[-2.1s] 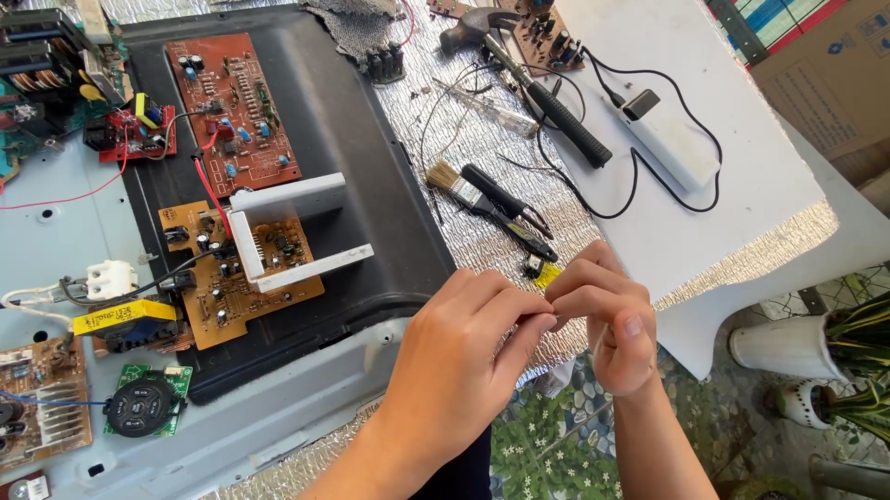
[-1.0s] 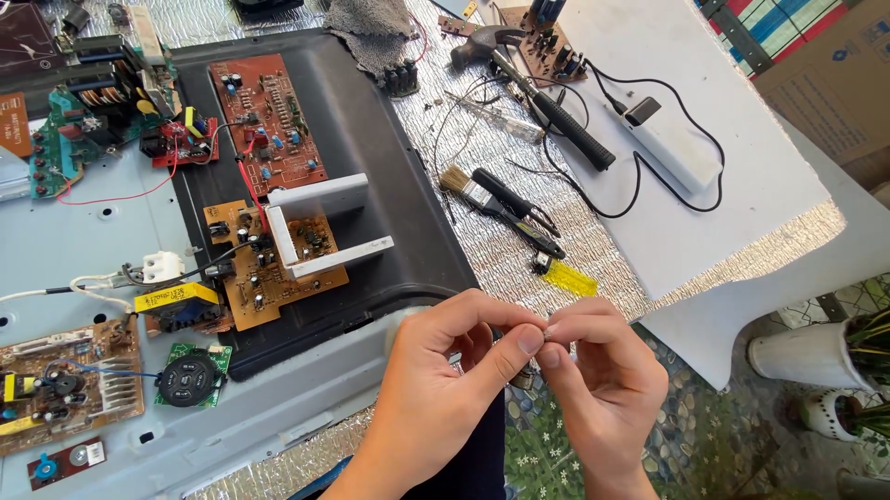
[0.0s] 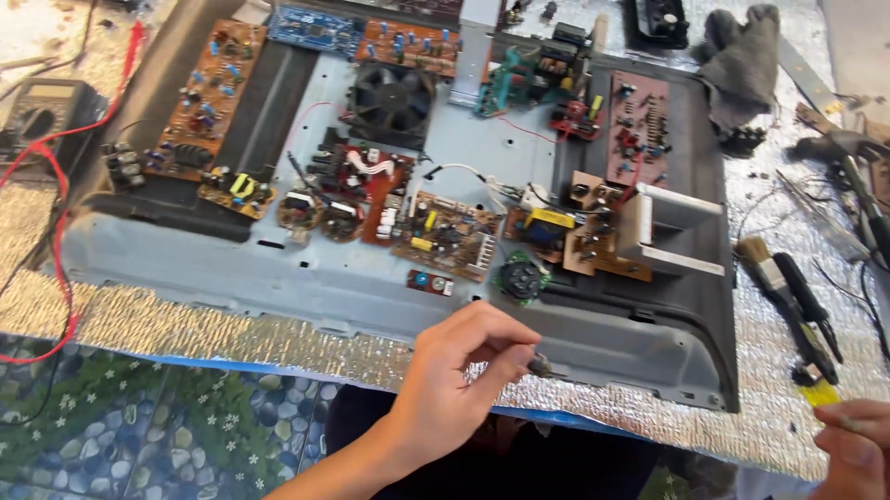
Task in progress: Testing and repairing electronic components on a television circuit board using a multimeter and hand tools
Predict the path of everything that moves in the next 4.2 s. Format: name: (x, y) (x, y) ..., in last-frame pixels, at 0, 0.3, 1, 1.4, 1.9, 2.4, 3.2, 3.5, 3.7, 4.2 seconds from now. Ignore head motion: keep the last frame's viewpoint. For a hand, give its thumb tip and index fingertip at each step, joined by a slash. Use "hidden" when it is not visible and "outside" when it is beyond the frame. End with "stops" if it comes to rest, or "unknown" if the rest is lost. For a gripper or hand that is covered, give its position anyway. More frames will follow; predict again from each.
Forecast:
small dark round potentiometer: (541, 365) (418, 351) (564, 398) (808, 445) hidden hidden outside stops
tiny component with metal leads: (848, 422) (556, 266) (755, 310) outside outside outside outside outside outside outside
left hand: (528, 356)/(534, 347) (413, 353)/(411, 337) (544, 397)/(548, 388) (767, 448)/(784, 437) (811, 330)/(842, 322) (808, 320)/(839, 311) outside outside outside (870, 492)/outside
right hand: (849, 444)/(831, 450) (575, 288)/(581, 280) (728, 384)/(788, 325) outside outside outside outside outside outside outside

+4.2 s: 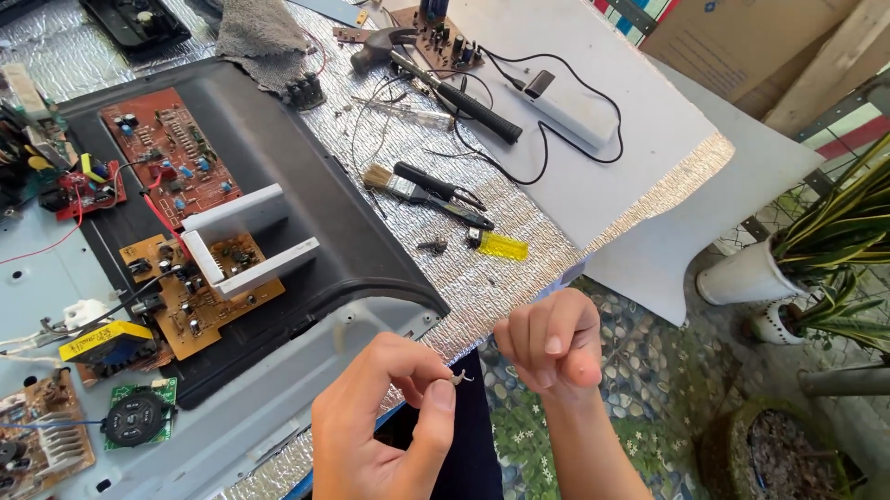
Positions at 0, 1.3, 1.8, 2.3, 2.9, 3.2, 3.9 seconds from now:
right hand: (590, 375)/(560, 356) (595, 366)/(609, 352) (630, 397)/(614, 404) (577, 340)/(572, 337) (522, 296)/(511, 291) (547, 312)/(524, 306) (541, 332)/(530, 329)

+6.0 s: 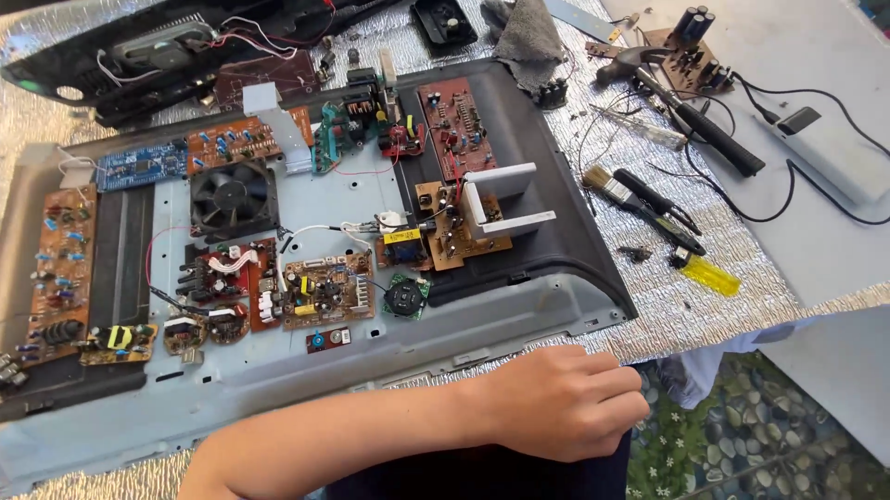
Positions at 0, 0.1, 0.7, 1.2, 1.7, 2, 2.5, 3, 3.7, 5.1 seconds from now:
tiny component with metal leads: hidden hidden (631, 390) (626, 341) (618, 351) (616, 355) (615, 361) (618, 365) (619, 371) hidden
left hand: (622, 416)/(617, 409) (620, 404)/(622, 396) (613, 389)/(612, 383) (608, 345)/(608, 346) (608, 353)/(608, 351) (606, 354)/(607, 352) (601, 361)/(602, 356) (603, 364)/(600, 359) (605, 369)/(606, 358) (607, 425)/(622, 412)

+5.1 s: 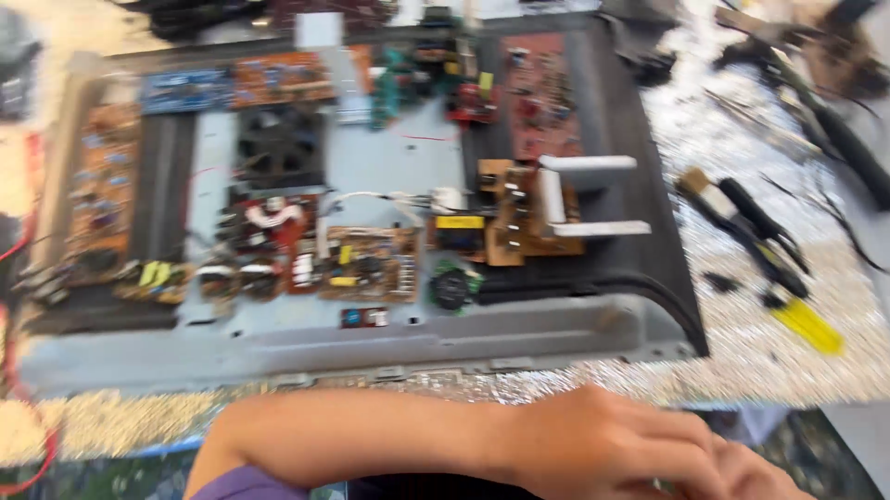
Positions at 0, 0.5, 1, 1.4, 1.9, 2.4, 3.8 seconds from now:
left hand: outside/(698, 498) (661, 460)/(715, 443) (639, 442)/(703, 443) (316, 285)/(312, 283) (333, 280)/(330, 281) (339, 278)/(334, 279) outside

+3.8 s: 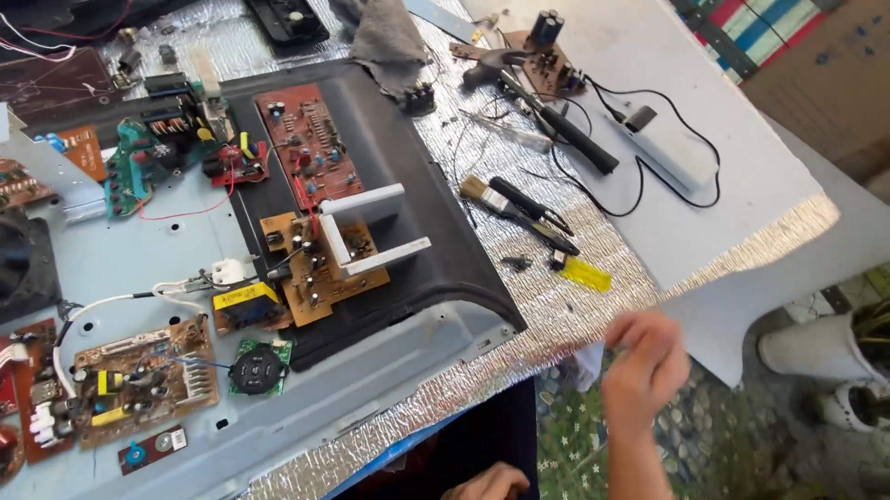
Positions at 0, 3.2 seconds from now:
left hand: (513, 494)/(526, 484) outside

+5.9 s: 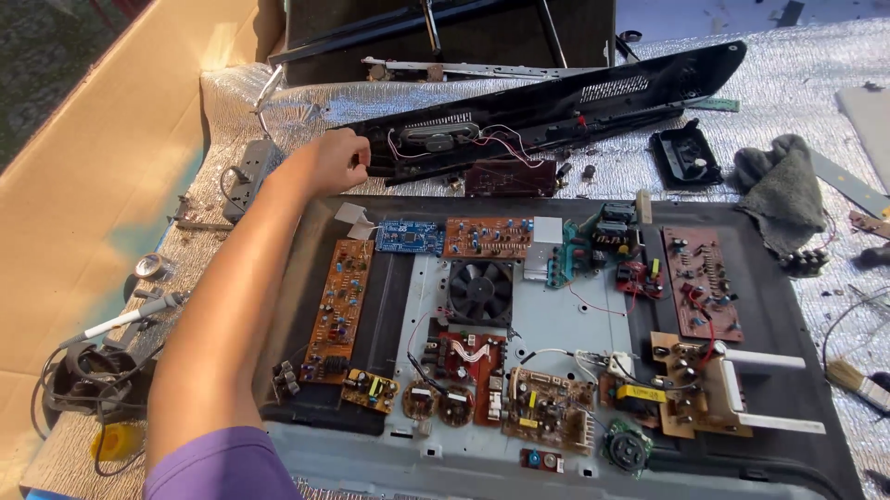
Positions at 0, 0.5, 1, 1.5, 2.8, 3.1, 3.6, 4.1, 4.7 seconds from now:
black perforated plastic piece: hidden (695, 469) outside outside outside outside outside outside outside
left hand: (363, 168)/(366, 168) (641, 484)/(673, 442) outside outside outside outside outside outside outside

